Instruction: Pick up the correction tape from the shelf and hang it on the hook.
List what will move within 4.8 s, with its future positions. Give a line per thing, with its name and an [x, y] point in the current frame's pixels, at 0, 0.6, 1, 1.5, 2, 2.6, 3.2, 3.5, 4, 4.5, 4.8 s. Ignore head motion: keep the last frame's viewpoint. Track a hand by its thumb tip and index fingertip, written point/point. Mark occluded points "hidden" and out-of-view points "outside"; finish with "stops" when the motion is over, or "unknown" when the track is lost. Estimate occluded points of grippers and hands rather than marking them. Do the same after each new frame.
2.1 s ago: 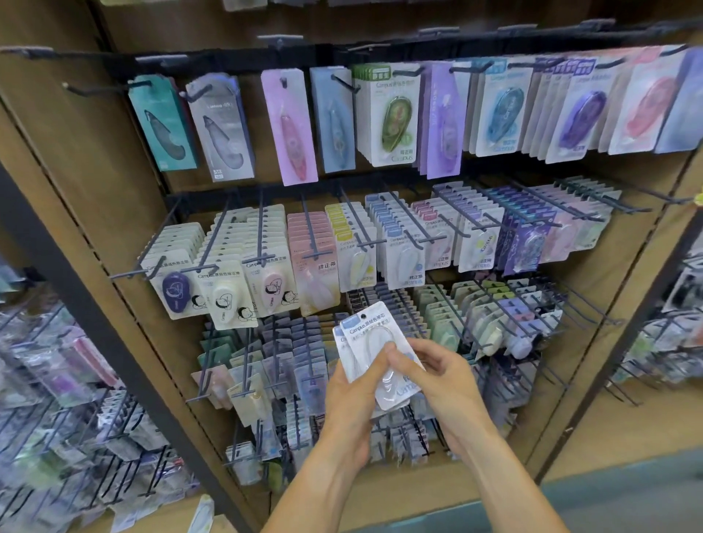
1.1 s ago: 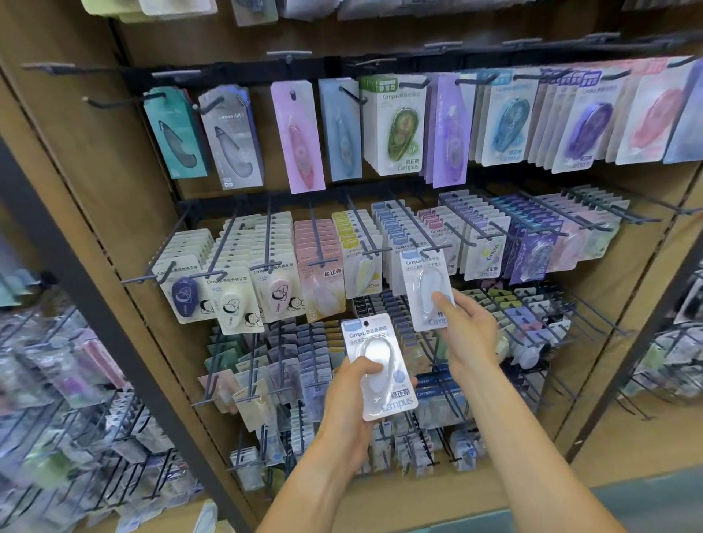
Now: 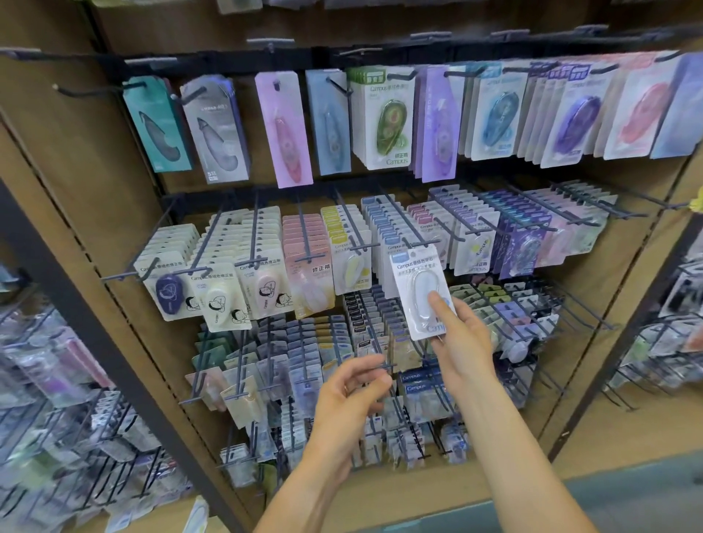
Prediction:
blue-label correction tape pack: [423, 290] [422, 287] [407, 268] hidden hidden hidden hidden hidden hidden hidden hidden
purple-label correction tape pack: hidden hidden hidden hidden hidden hidden hidden hidden [73, 521] [81, 530] outside
left hand: [387, 376]/[386, 358] [365, 386]/[365, 371] [353, 397]/[356, 384] outside outside outside outside outside outside outside outside
right hand: [430, 295]/[428, 292] [428, 294]/[427, 294] [410, 270]/[419, 281] outside outside outside outside outside outside/[74, 519] outside outside

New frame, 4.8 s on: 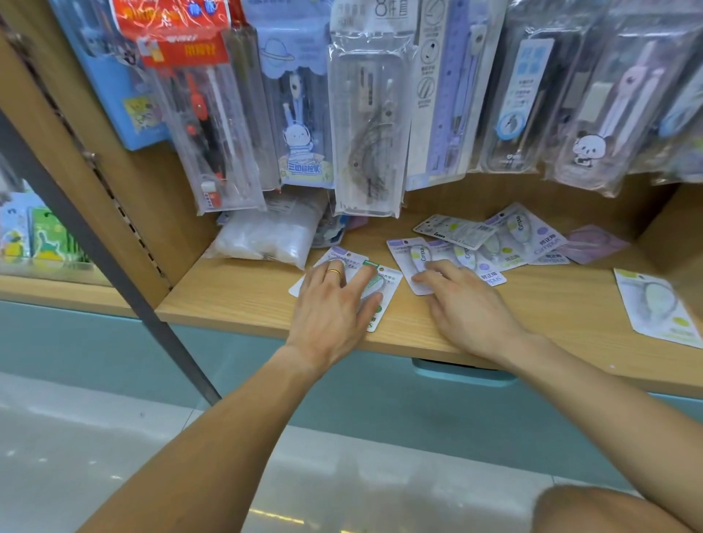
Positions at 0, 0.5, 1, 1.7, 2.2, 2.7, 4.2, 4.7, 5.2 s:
purple-label correction tape pack: [416, 263] [430, 284] [434, 287] [423, 279] stops
purple-label correction tape pack: [470, 263] [470, 263] [470, 263] [470, 263] [467, 258] [455, 263] stops
green-label correction tape pack: [455, 230] [455, 230] [455, 230] [583, 297] [600, 289] stops
purple-label correction tape pack: [523, 232] [523, 232] [523, 232] [523, 232] [523, 232] [635, 267] [590, 308] stops
yellow-label correction tape pack: [497, 251] [497, 251] [497, 251] [497, 251] [497, 251] [497, 251] [500, 245] [509, 213] [521, 319]
yellow-label correction tape pack: [658, 307] [658, 307] [658, 307] [658, 307] [658, 307] [658, 307] [652, 312] [629, 298] [572, 289]
left hand: [373, 297]/[363, 279] [381, 302]/[365, 268] [434, 306]/[436, 271] [515, 361]/[484, 316] [527, 321]/[497, 272] [554, 339]/[541, 290] [509, 241]/[470, 238] [521, 209]/[490, 207] [541, 315]/[532, 294]
right hand: [435, 297]/[417, 273] [436, 317]/[425, 283] [473, 258]/[493, 236] [588, 338]/[570, 326] [573, 247]/[580, 244] [663, 283]/[675, 274] [651, 332]/[687, 335] [676, 326]/[681, 325] [620, 320]/[631, 323]

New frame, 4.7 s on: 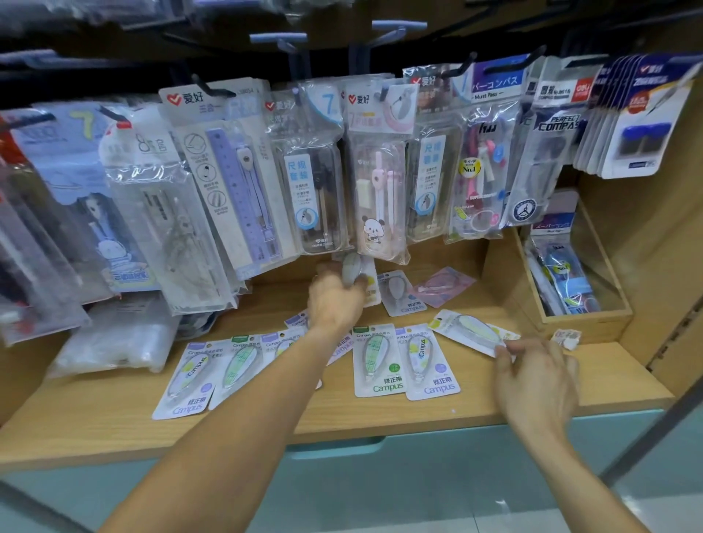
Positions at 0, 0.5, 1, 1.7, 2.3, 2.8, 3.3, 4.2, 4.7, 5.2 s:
purple-label correction tape pack: [285, 349] [285, 349] [285, 349] [285, 349] [285, 349] [285, 349] [285, 349] [300, 361] [286, 339] [320, 400]
purple-label correction tape pack: [319, 333] [319, 333] [319, 333] [319, 333] [319, 333] [319, 333] [329, 347] [328, 359] [327, 369] [356, 408]
green-label correction tape pack: [378, 359] [378, 359] [378, 359] [371, 358] [435, 344] stops
purple-label correction tape pack: [425, 360] [425, 360] [425, 360] [425, 360] [461, 319] [365, 324] [312, 320] [302, 318] [300, 324] [357, 351]
yellow-label correction tape pack: [358, 276] [365, 383] [297, 394] [216, 423] [223, 420] [215, 415] [190, 411] [220, 406] [213, 398] [197, 392]
yellow-label correction tape pack: [476, 332] [398, 347] [334, 386] [258, 428] [264, 426] [257, 418] [233, 412] [257, 420] [256, 405] [244, 397]
left hand: [363, 273]/[341, 273] [377, 378]/[375, 355] [341, 382]/[337, 363] [273, 413]/[278, 399] [282, 408]/[284, 394] [277, 400]/[278, 389] [255, 393]/[253, 385] [284, 404]/[276, 389] [277, 386]/[276, 374] [266, 395]/[272, 376]
right hand: [506, 354]/[511, 352] [436, 370]/[439, 374] [341, 406]/[370, 368] [372, 381]/[393, 352] [464, 337]/[499, 330] [356, 326]/[378, 335] [294, 337]/[345, 318] [289, 348]/[314, 333] [287, 354]/[306, 345] [337, 384]/[344, 371]

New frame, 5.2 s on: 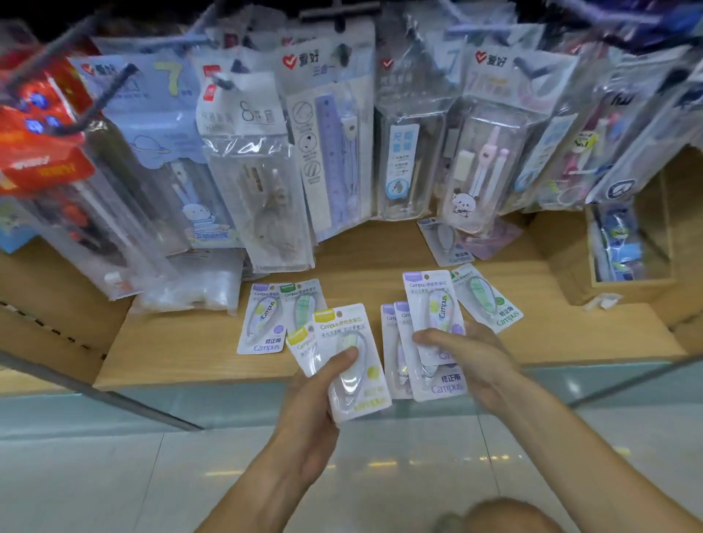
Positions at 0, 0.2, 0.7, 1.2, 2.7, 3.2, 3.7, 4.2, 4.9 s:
purple-label correction tape pack: [394, 352] [445, 335] hidden hidden hidden hidden hidden hidden hidden
purple-label correction tape pack: [429, 362] [517, 382] hidden hidden hidden hidden hidden hidden hidden
purple-label correction tape pack: [436, 316] [516, 307] hidden hidden hidden hidden hidden hidden hidden
yellow-label correction tape pack: [353, 362] [391, 383] hidden hidden hidden hidden hidden hidden hidden
left hand: [361, 354]/[356, 333] [401, 368]/[393, 344] unknown
right hand: [413, 341]/[415, 327] [466, 358]/[470, 338] unknown

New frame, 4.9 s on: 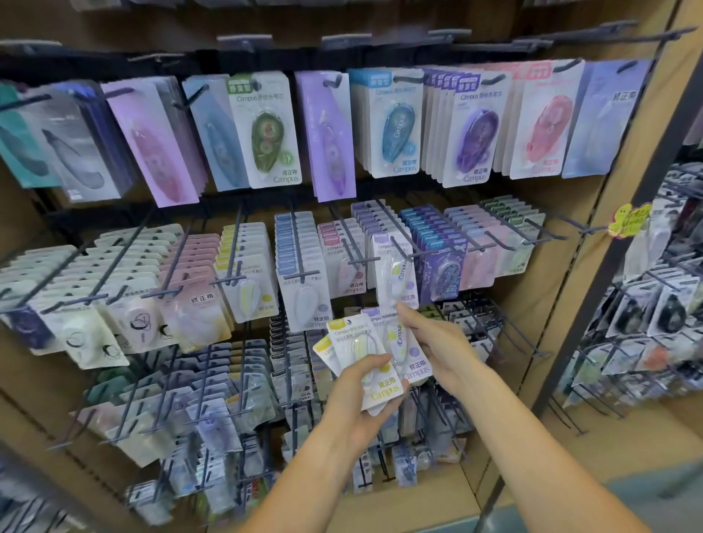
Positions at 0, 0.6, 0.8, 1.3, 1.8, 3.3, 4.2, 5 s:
purple-label correction tape pack: [384, 341] [384, 369] [381, 365] [377, 357] [397, 371] [399, 282] stops
purple-label correction tape pack: [405, 349] [415, 327] [419, 304] [403, 286] [400, 284] hidden hidden hidden
yellow-label correction tape pack: [328, 356] [315, 383] [311, 379] [304, 373] [321, 380] [319, 375] [220, 396] [204, 403]
yellow-label correction tape pack: [366, 360] [353, 393] [351, 389] [345, 383] [361, 396] [358, 387] [248, 336] [240, 329]
left hand: [398, 362]/[389, 352] [391, 415]/[374, 388] [383, 411]/[372, 380] [380, 406]/[369, 375] [394, 426]/[389, 392] [376, 382]/[361, 369] [214, 399]/[215, 384] [186, 408]/[196, 393]
right hand: [395, 309]/[389, 320] [413, 325]/[423, 304] [418, 299]/[428, 278] [397, 273]/[409, 260] [387, 357]/[379, 354] [407, 301]/[430, 311] [248, 342]/[248, 334] [236, 327]/[234, 324]

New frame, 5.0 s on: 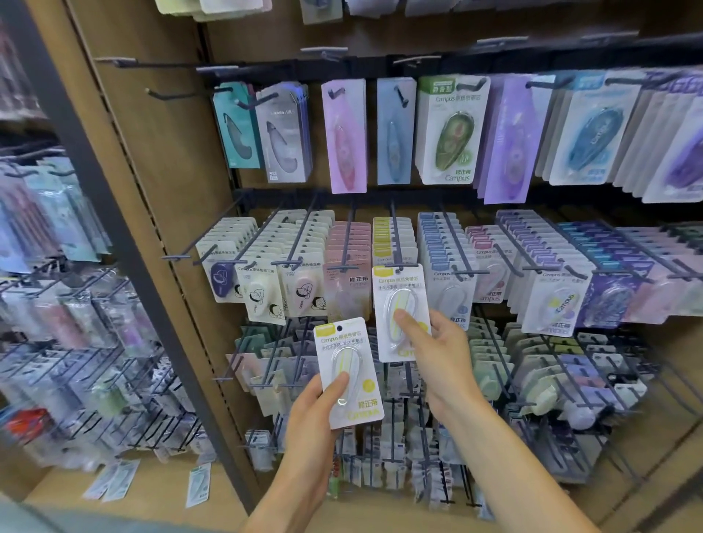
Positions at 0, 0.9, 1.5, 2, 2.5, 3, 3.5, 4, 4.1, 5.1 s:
purple-label correction tape pack: [103, 480] [103, 480] [103, 480] [103, 480] [103, 480] [103, 480] [103, 480] [103, 480] [103, 480] [122, 477]
green-label correction tape pack: [122, 480] [122, 480] [122, 480] [122, 480] [122, 480] [122, 480] [122, 480] [122, 480] [122, 480] [139, 481]
yellow-label correction tape pack: [348, 373] [398, 321] [397, 296] [398, 285] hidden hidden hidden hidden hidden hidden
yellow-label correction tape pack: [402, 312] [395, 261] hidden hidden hidden hidden hidden hidden hidden hidden
left hand: [346, 372]/[350, 362] [396, 333]/[394, 325] [387, 307]/[388, 333] [280, 521]/outside outside outside outside [32, 501]/[35, 497] [62, 496]/[65, 487] [133, 488]/[142, 467]
right hand: [399, 310]/[396, 307] [404, 315]/[410, 306] [403, 278]/[413, 286] [383, 504]/[391, 497] outside outside outside [70, 492]/[91, 476] [88, 493]/[109, 475] [174, 491]/[184, 476]

